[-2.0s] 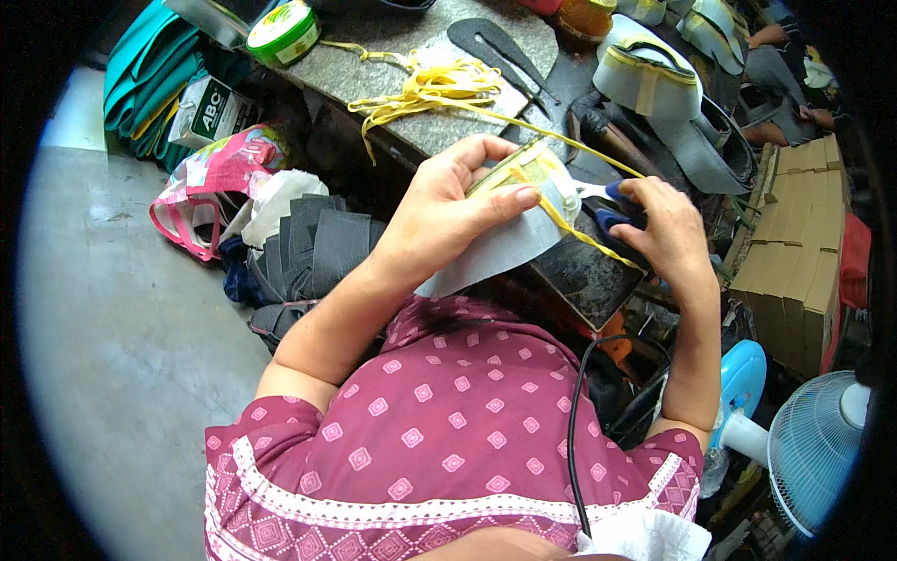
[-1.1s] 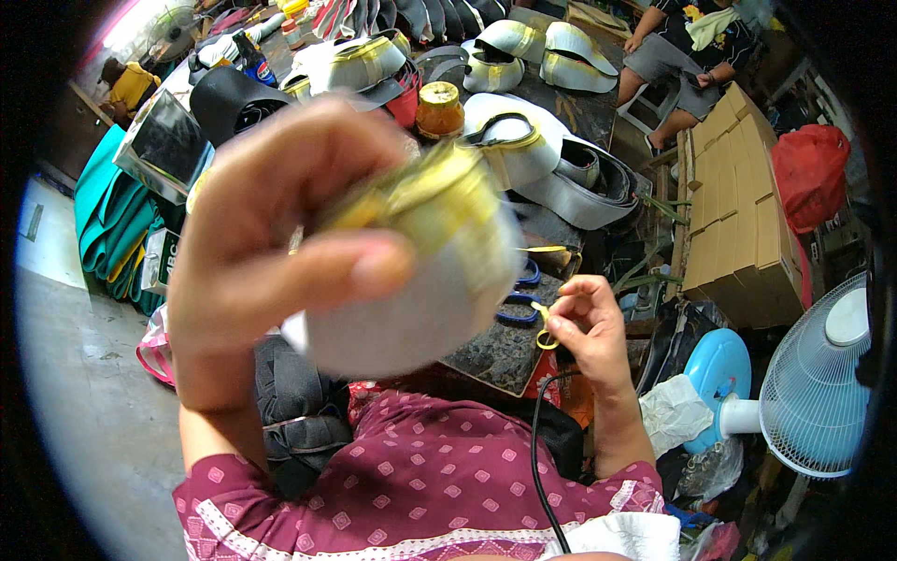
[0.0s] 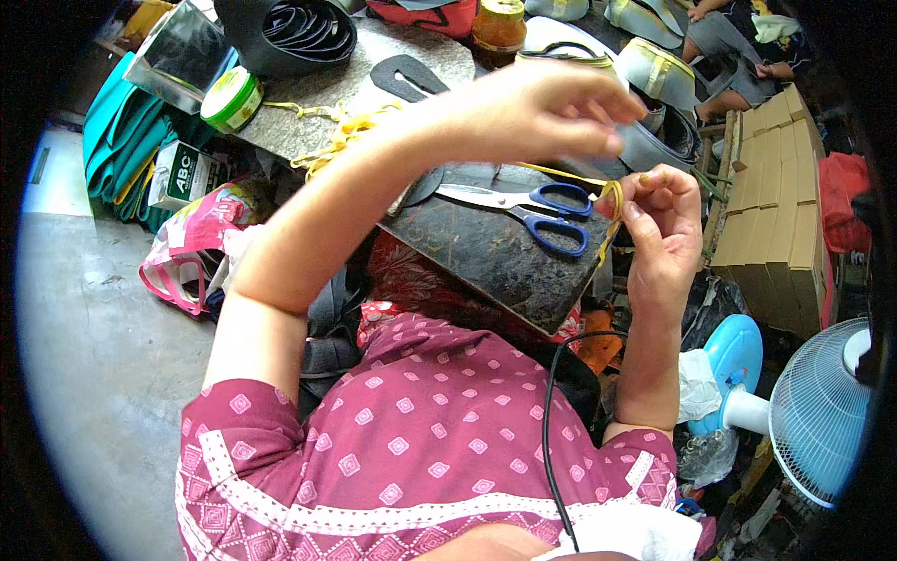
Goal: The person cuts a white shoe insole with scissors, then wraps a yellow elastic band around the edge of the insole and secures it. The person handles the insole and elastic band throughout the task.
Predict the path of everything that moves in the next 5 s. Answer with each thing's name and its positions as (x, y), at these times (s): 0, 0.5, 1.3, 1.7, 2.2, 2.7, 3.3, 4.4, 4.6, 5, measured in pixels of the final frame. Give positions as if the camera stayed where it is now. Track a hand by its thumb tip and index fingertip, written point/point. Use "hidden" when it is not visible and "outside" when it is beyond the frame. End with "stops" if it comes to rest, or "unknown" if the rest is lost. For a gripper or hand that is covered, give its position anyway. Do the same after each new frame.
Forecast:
short yellow band offcut: (612, 210) (724, 228) (700, 235) (695, 201) (679, 192) hidden hidden hidden hidden hidden
bundle of yellow elastic band: (343, 136) (343, 136) (343, 136) (343, 136) (343, 136) (343, 136) (343, 136) (359, 135) (348, 124) (367, 131)
left hand: (615, 150)/(633, 110) (488, 256)/(509, 225) (460, 257)/(478, 236) (446, 256)/(463, 235) (499, 241)/(506, 212) (502, 242)/(515, 215) (439, 250)/(445, 228) (341, 172)/(330, 162) (342, 169)/(333, 158) (378, 164)/(371, 149)
right hand: (624, 200)/(641, 173) (797, 174)/(805, 162) (732, 189)/(749, 175) (742, 187)/(753, 165) (709, 180)/(726, 160) (703, 122)/(702, 116) (719, 159)/(723, 138) (556, 107)/(545, 46) (662, 105)/(664, 49) (748, 150)/(757, 114)

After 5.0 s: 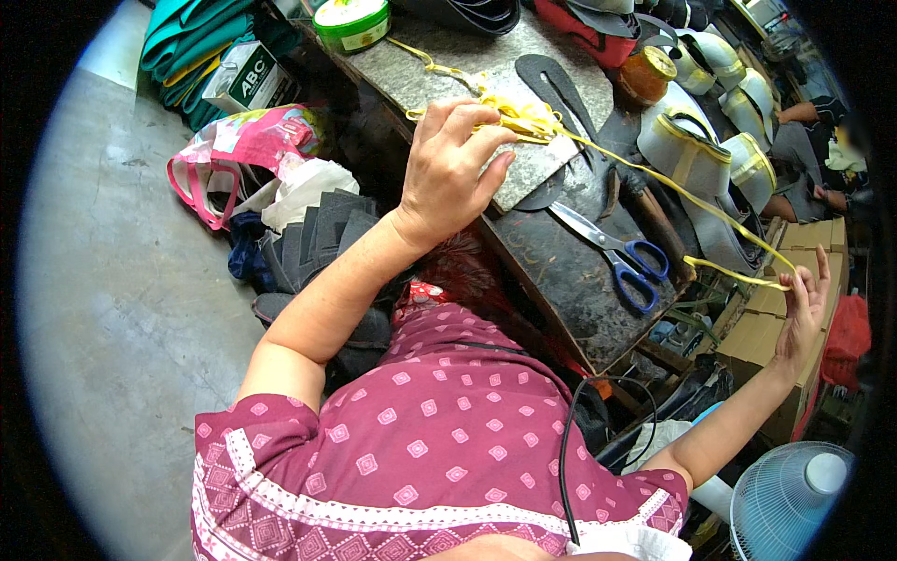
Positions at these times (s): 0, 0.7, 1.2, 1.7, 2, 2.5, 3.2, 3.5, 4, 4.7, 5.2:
bundle of yellow elastic band: (521, 121) (490, 119) stops
black U-shaped cutout: (552, 90) (564, 91) (662, 222) (741, 324) hidden hidden hidden hidden hidden hidden hidden
white shoe upper with yellow trim: outside outside outside outside outside outside outside hidden (562, 247) (503, 267) (493, 286)
left hand: (507, 155)/(510, 138) (538, 80)/(536, 61) (639, 266)/(636, 253) (594, 241)/(593, 218) (586, 253)/(579, 236) (577, 225)/(603, 208) (582, 226)/(599, 206) (584, 225)/(603, 204) (559, 409)/(542, 301) (526, 259)/(518, 220) (523, 258)/(511, 246)
right hand: (798, 275)/(815, 248) (753, 306)/(769, 293) (659, 274)/(679, 219) (739, 338)/(756, 319) (733, 327)/(756, 302) (711, 105)/(706, 77) outside unknown

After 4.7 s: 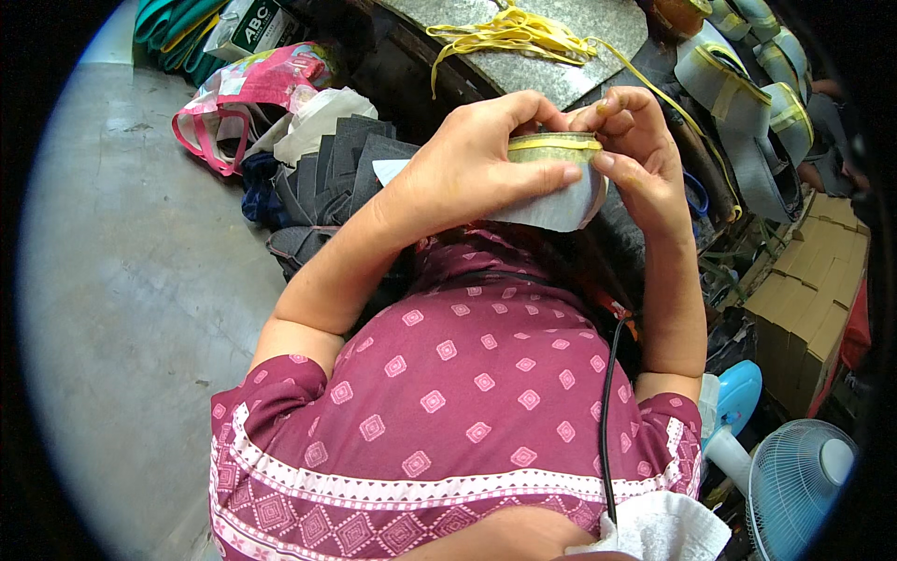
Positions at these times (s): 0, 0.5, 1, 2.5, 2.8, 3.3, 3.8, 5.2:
bundle of yellow elastic band: (521, 35) (521, 35) (521, 35) (521, 35) (521, 35) (521, 35) (514, 43) (636, 5)
white shoe upper with yellow trim: (540, 182) (529, 203) (516, 134) (684, 150) (710, 101) (185, 93) (199, 107) (252, 69)
left hand: (565, 175)/(554, 135) (561, 174)/(547, 163) (592, 338)/(602, 327) (583, 172)/(578, 156) (603, 284)/(648, 215) (174, 154)/(147, 133) (169, 156)/(155, 138) (234, 124)/(209, 100)
right hand: (600, 159)/(597, 100) (609, 159)/(597, 104) (704, 158)/(579, 194) (739, 150)/(726, 118) (764, 136)/(735, 99) (566, 33)/(553, 5) (554, 44)/(551, 15) (601, 33)/(585, 7)

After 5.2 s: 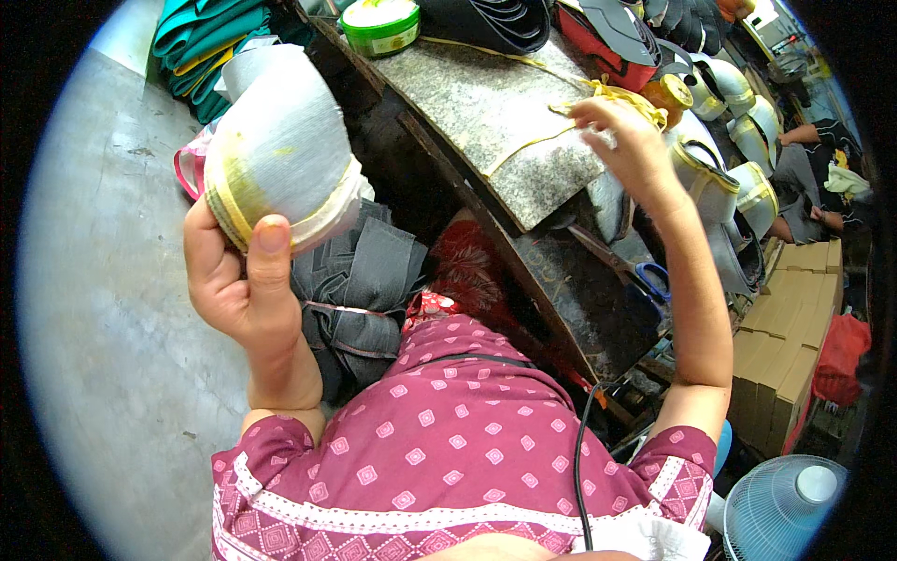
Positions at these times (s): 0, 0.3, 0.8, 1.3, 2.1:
bundle of yellow elastic band: (624, 105) (617, 105) (596, 104) (628, 114) (628, 114)
white shoe upper with yellow trim: (280, 154) (295, 154) (433, 123) (510, 109) (502, 119)
wooden-handled hammer: hidden hidden hidden (650, 221) (715, 243)
left hand: (268, 220)/(239, 180) (286, 227)/(252, 185) (445, 204)/(422, 157) (527, 205)/(538, 171) (515, 220)/(518, 164)
right hand: (588, 133)/(578, 108) (537, 140)/(516, 118) (615, 80)/(636, 28) (657, 262)/(662, 247) (728, 240)/(705, 219)

